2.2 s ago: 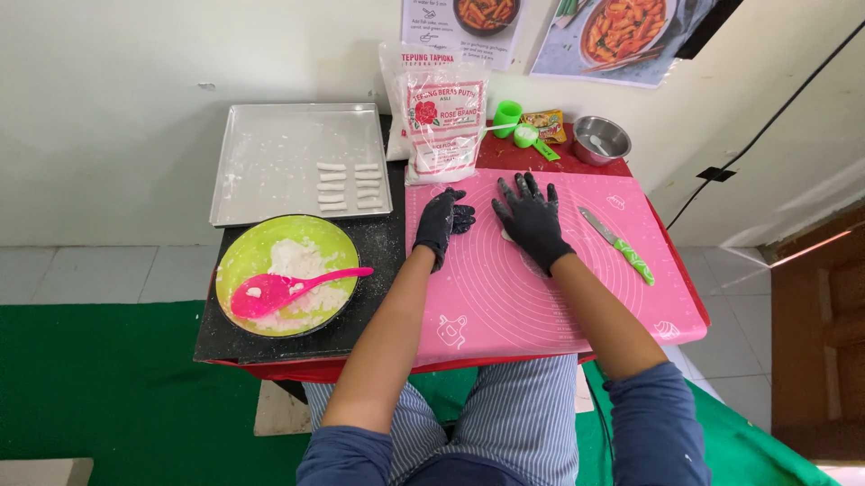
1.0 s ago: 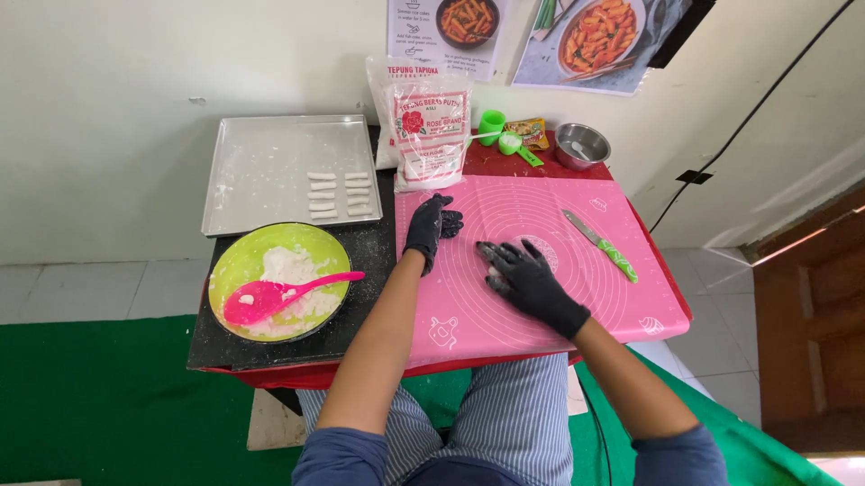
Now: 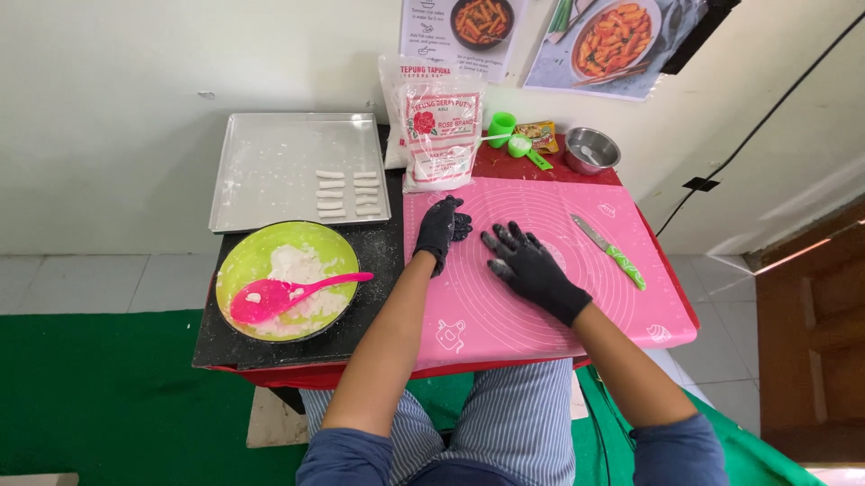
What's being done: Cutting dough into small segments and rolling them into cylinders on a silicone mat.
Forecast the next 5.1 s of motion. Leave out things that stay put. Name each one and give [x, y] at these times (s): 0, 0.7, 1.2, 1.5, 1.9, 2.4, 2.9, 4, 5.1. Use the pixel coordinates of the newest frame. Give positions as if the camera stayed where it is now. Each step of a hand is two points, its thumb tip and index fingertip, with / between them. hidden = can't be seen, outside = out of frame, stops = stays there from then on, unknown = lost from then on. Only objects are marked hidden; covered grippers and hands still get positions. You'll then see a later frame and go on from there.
white dough roll: [504, 259] [509, 284] [497, 250] [495, 250] [505, 280] hidden hidden [571, 285] [536, 249]
right hand: [488, 265]/[484, 234] [497, 298]/[490, 263] [483, 242]/[480, 215] [479, 247]/[479, 217] [493, 294]/[487, 257] [490, 304]/[489, 263] [481, 249]/[479, 222] [493, 322]/[487, 276] [490, 238]/[485, 225]

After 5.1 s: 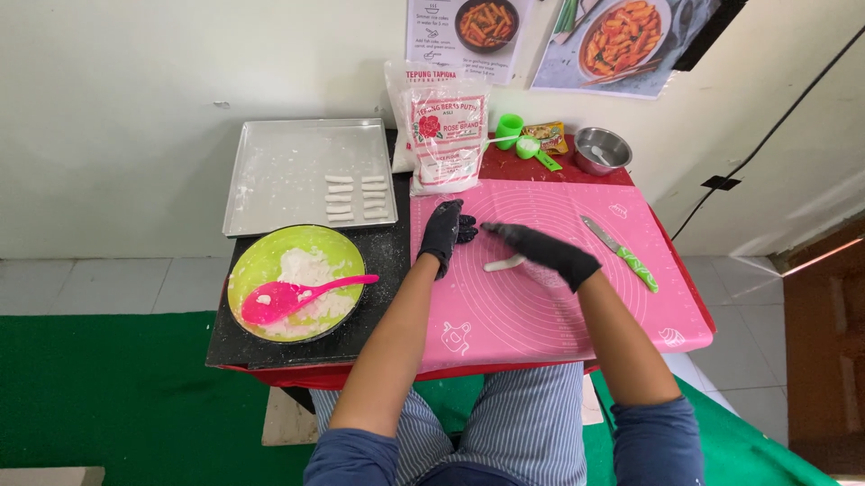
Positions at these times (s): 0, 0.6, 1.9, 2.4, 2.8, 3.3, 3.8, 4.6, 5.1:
knife with green handle: [620, 252] hidden [535, 279] [536, 278] [531, 279] [504, 280] [500, 291] [612, 262] [608, 271]
white dough roll: [508, 263] [508, 263] [508, 263] [508, 263] [508, 263] [508, 263] [508, 263] [508, 263] [525, 256]
right hand: [492, 241]/[488, 228] [575, 208]/[576, 205] [533, 305]/[544, 289] [533, 305]/[544, 287] [532, 305]/[540, 283] [507, 304]/[516, 287] [492, 310]/[495, 286] [611, 267]/[618, 259] [519, 262]/[511, 242]

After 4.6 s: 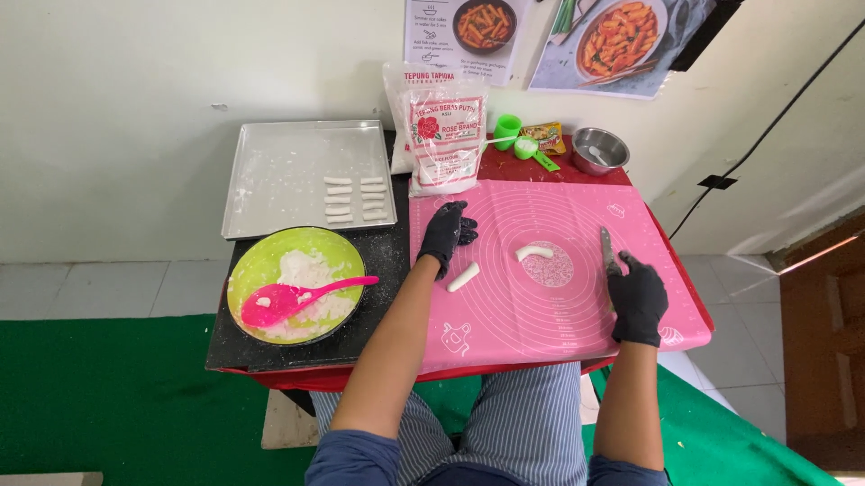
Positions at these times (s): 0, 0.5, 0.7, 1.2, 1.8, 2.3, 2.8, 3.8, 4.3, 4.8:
white dough roll: [534, 251] [525, 257] [523, 255] [526, 253] hidden hidden [516, 242] [505, 247] [500, 250] hidden
right hand: [608, 267]/[615, 259] [517, 263]/[508, 243] [514, 259]/[508, 244] [517, 201]/[516, 204] [491, 231]/[504, 203] [499, 261]/[504, 230] [494, 180]/[503, 155] [502, 269]/[515, 238] [490, 205]/[505, 183] [486, 228]/[498, 205]

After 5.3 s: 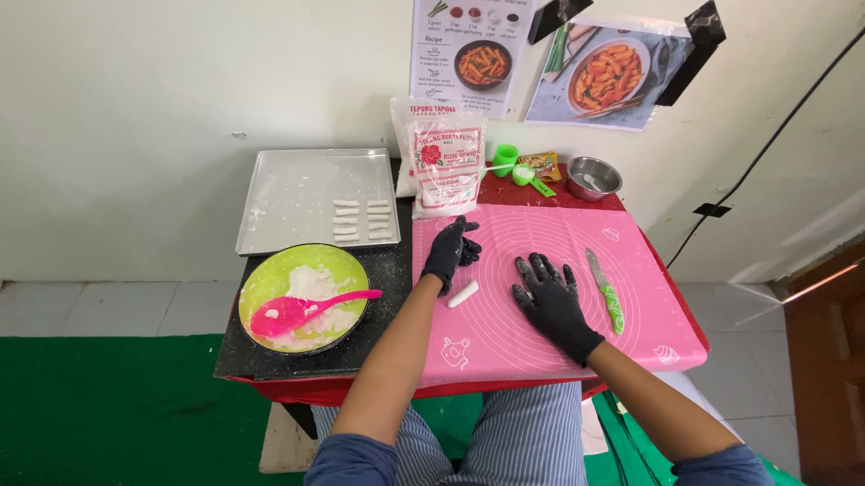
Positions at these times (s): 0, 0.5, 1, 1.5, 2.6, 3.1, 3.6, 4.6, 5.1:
left hand: [463, 218]/[478, 224] [462, 216]/[478, 222] [462, 221]/[478, 225] [461, 217]/[478, 225] [417, 205]/[446, 242] [417, 203]/[486, 213] [407, 202]/[470, 200] [409, 201]/[453, 188] [415, 201]/[449, 192]
right hand: [513, 290]/[516, 261] [493, 234]/[505, 211] [497, 260]/[507, 238] [514, 301]/[512, 270] [497, 264]/[505, 237] [509, 292]/[512, 260] [488, 236]/[499, 216] [505, 289]/[508, 260] [505, 293]/[508, 260]

